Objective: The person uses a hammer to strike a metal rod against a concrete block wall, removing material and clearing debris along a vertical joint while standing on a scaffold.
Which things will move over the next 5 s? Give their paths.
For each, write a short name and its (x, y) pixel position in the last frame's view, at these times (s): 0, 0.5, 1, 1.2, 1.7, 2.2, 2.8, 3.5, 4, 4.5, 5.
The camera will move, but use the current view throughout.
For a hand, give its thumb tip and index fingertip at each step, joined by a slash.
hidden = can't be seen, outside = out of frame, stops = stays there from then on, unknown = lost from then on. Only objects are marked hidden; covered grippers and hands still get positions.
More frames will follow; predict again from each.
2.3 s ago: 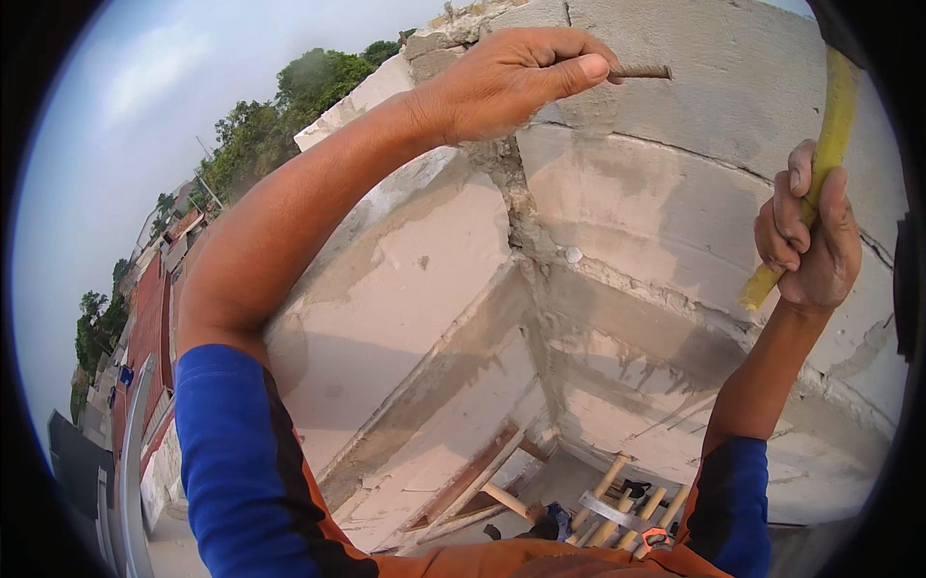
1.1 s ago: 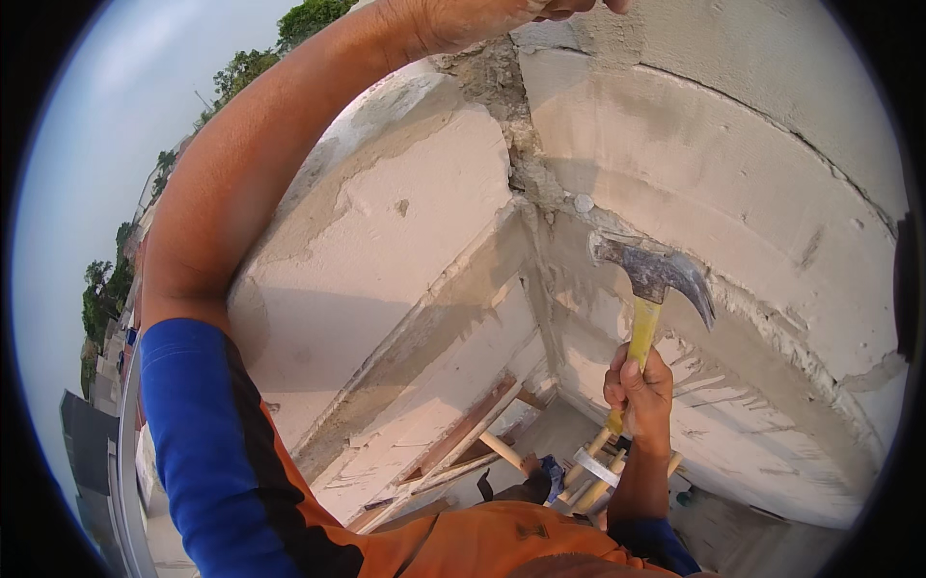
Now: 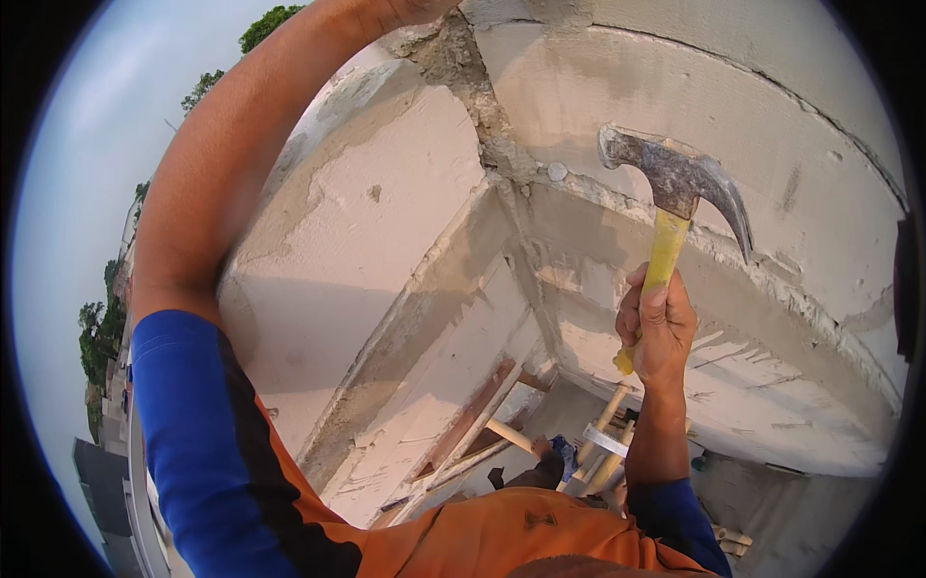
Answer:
claw hammer with yellow handle: (667, 243) (704, 193) (710, 181) (754, 153) (751, 89) (840, 189) (783, 241) (702, 218) (684, 248) (735, 309) (742, 263)
metal rod chisel: hidden hidden hidden outside outside (601, 15) (610, 53) (595, 77) (595, 80) (566, 86) (562, 74)
left hand: outside outside outside outside outside outside (637, 69)/(568, 73) (630, 72)/(553, 88) (621, 82)/(547, 89) (589, 86)/(526, 93) (580, 66)/(528, 80)
right hand: (659, 284)/(629, 281) (686, 242)/(658, 236) (685, 228)/(661, 212) (723, 204)/(695, 183) (723, 131)/(696, 146) (819, 207)/(775, 197) (755, 280)/(721, 274) (664, 249)/(648, 252) (636, 263)/(630, 260) (681, 295)/(663, 288) (689, 264)/(675, 263)

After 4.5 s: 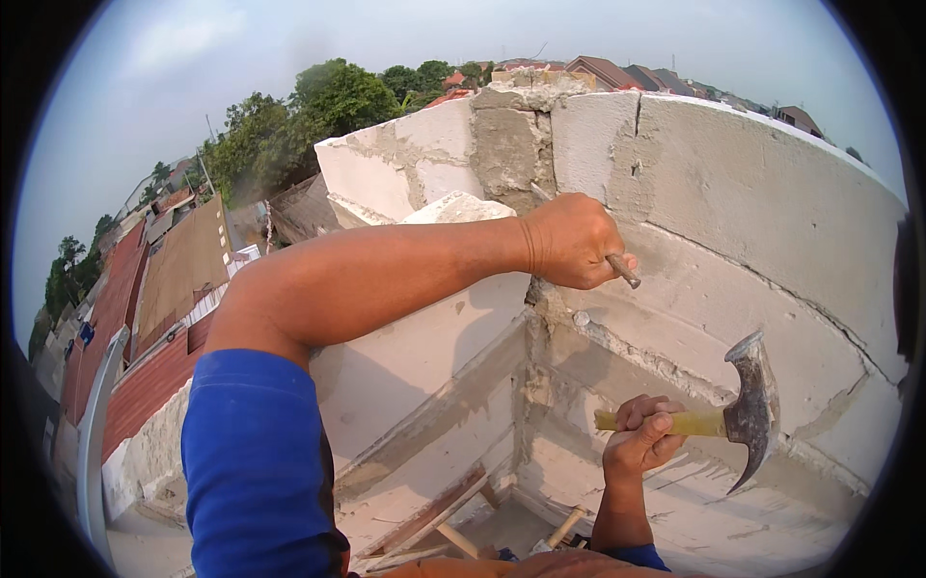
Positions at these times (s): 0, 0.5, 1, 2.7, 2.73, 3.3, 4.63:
claw hammer with yellow handle: (700, 422) (708, 392) (721, 401) (656, 252) (669, 249) (697, 261) (694, 369)
metal rod chisel: (615, 263) (614, 253) (626, 229) (557, 166) (552, 168) (548, 168) (539, 175)
left hand: (631, 266)/(586, 261) (628, 250)/(589, 250) (643, 242)/(600, 242) (584, 186)/(540, 181) (581, 184)/(537, 180) (571, 183)/(526, 179) (559, 196)/(522, 182)
right hand: (663, 413)/(650, 410) (671, 393)/(661, 393) (685, 406)/(674, 405) (642, 306)/(655, 307) (647, 309)/(660, 312) (655, 314)/(662, 321) (665, 395)/(656, 392)

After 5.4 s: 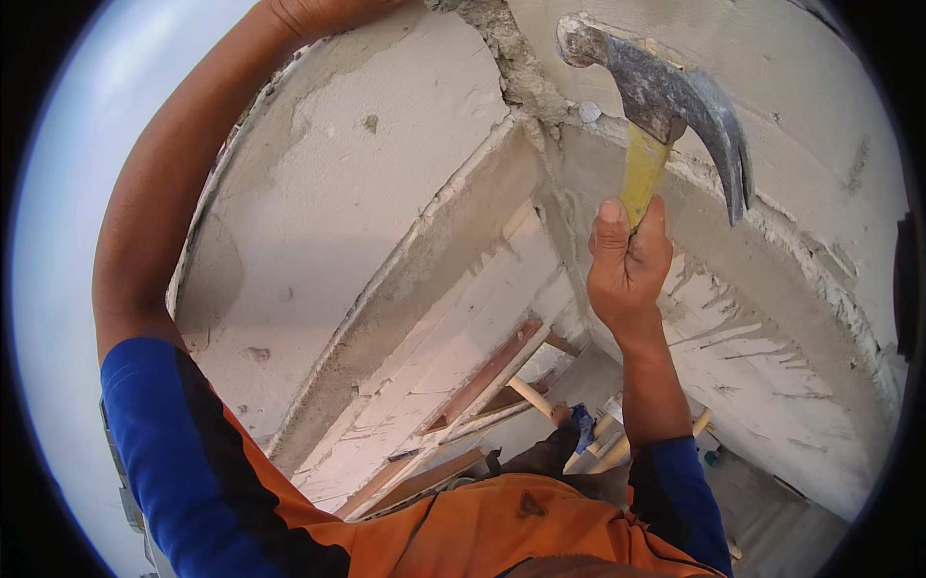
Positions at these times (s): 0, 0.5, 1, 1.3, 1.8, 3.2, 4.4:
claw hammer with yellow handle: (642, 166) (486, 165) (614, 133) (614, 121) (660, 97) (663, 62) (678, 211)
metal rod chisel: outside (391, 7) hidden hidden hidden hidden outside
left hand: (457, 2)/outside outside outside outside outside outside outside
right hand: (597, 212)/(602, 211) (507, 203)/(535, 172) (581, 179)/(574, 173) (582, 174)/(575, 175) (623, 146)/(614, 154) (629, 136)/(637, 142) (648, 244)/(645, 249)

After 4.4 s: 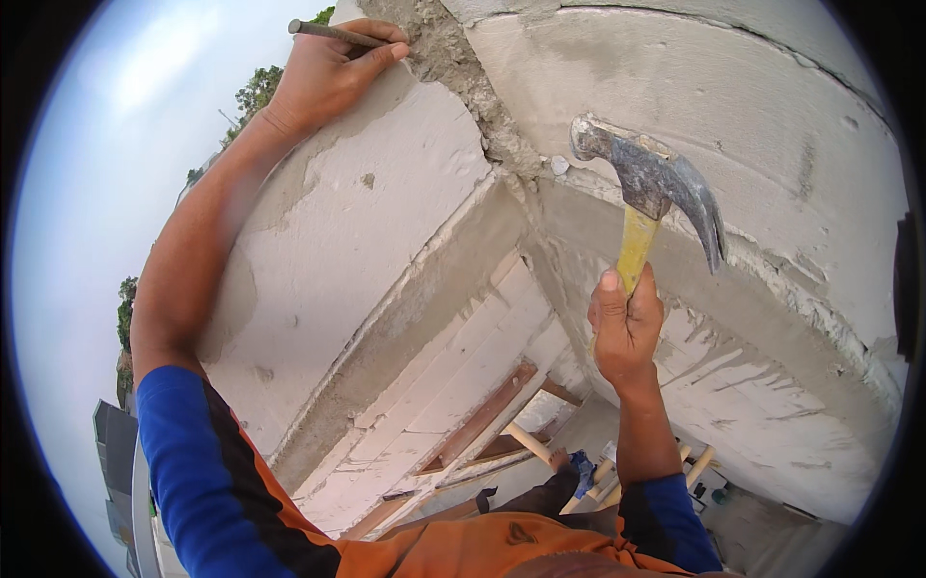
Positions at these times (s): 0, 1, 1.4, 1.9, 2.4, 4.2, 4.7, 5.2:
claw hammer with yellow handle: (637, 243) (588, 123) (479, 83) (520, 61) (557, 51) (601, 11) (546, 42) (814, 89)
metal rod chisel: (347, 38) (388, 30) (403, 40) (419, 31) (419, 27) (440, 23) (441, 21) (397, 15)
left hand: (396, 49)/(399, 34) (410, 45)/(413, 35) (421, 49)/(440, 31) (424, 45)/(431, 41) (423, 44)/(427, 35) (427, 41)/(435, 36) (428, 40)/(441, 34) (436, 6)/(426, 12)
right hand: (608, 275)/(608, 280) (561, 183)/(574, 190) (498, 143)/(529, 136) (521, 129)/(571, 142) (543, 118)/(587, 134) (581, 102)/(618, 125) (572, 112)/(609, 126) (753, 153)/(737, 158)

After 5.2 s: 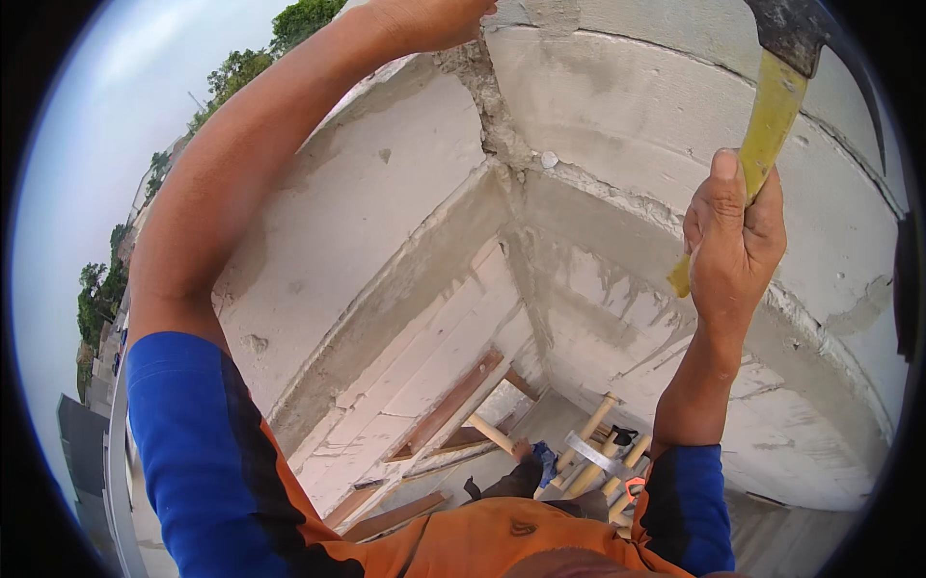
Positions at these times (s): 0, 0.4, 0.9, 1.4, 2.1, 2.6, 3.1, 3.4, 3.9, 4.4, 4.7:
claw hammer with yellow handle: (771, 118) (688, 172) (668, 155) (613, 101) (669, 41) (601, 21) (621, 37) (670, 67) (681, 105) (719, 123) (680, 135)
metal rod chisel: (428, 10) (397, 2) (409, 18) (428, 17) (446, 23) (447, 22) (454, 9) outside (397, 0) (394, 5) outside
left hand: (468, 9)/(456, 12) (431, 27)/(427, 24) (436, 32)/(434, 31) (440, 35)/(433, 33) (443, 37)/(447, 35) (450, 34)/(449, 31) (433, 34)/(429, 30) (440, 13)/(435, 11) (424, 21)/(420, 20) (408, 21)/(406, 21) (419, 11)/(425, 5)
right hand: (720, 158)/(708, 162) (655, 213)/(653, 215) (638, 195)/(637, 207) (591, 150)/(592, 157) (588, 94)/(624, 118) (595, 78)/(617, 104) (604, 91)/(622, 118) (639, 116)/(642, 140) (657, 149)/(649, 158) (692, 167)/(684, 169) (657, 178)/(655, 193)

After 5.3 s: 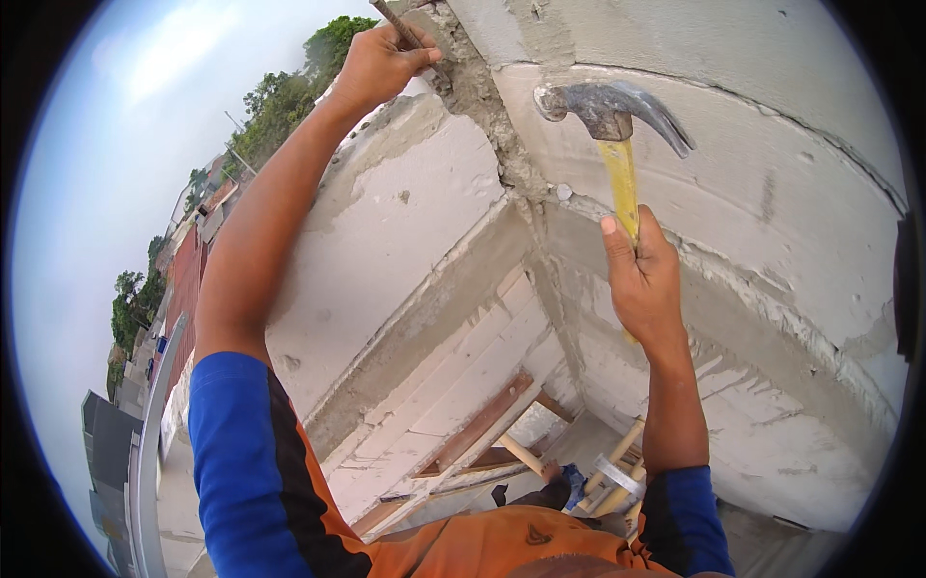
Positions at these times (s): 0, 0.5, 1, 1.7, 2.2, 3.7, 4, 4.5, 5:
claw hammer with yellow handle: (621, 176) (478, 9) (649, 136) (649, 140) (472, 4) outside outside (661, 88) (653, 79)
metal rod chisel: (404, 32) (422, 40) (425, 35) (427, 38) (426, 46) (431, 37) (429, 33) (432, 33) (399, 42)
left hand: (436, 51)/(429, 47) (441, 60)/(437, 54) (443, 54)/(439, 49) (446, 56)/(441, 55) (444, 63)/(443, 62) (447, 47)/(445, 44) (444, 44)/(439, 41) (444, 48)/(439, 43) (427, 57)/(417, 53)
right hand: (606, 221)/(614, 234) (503, 62)/(544, 82) outside outside (500, 48)/(544, 56) (469, 5)/(515, 17) outside/(529, 10) outside outside/(546, 6)

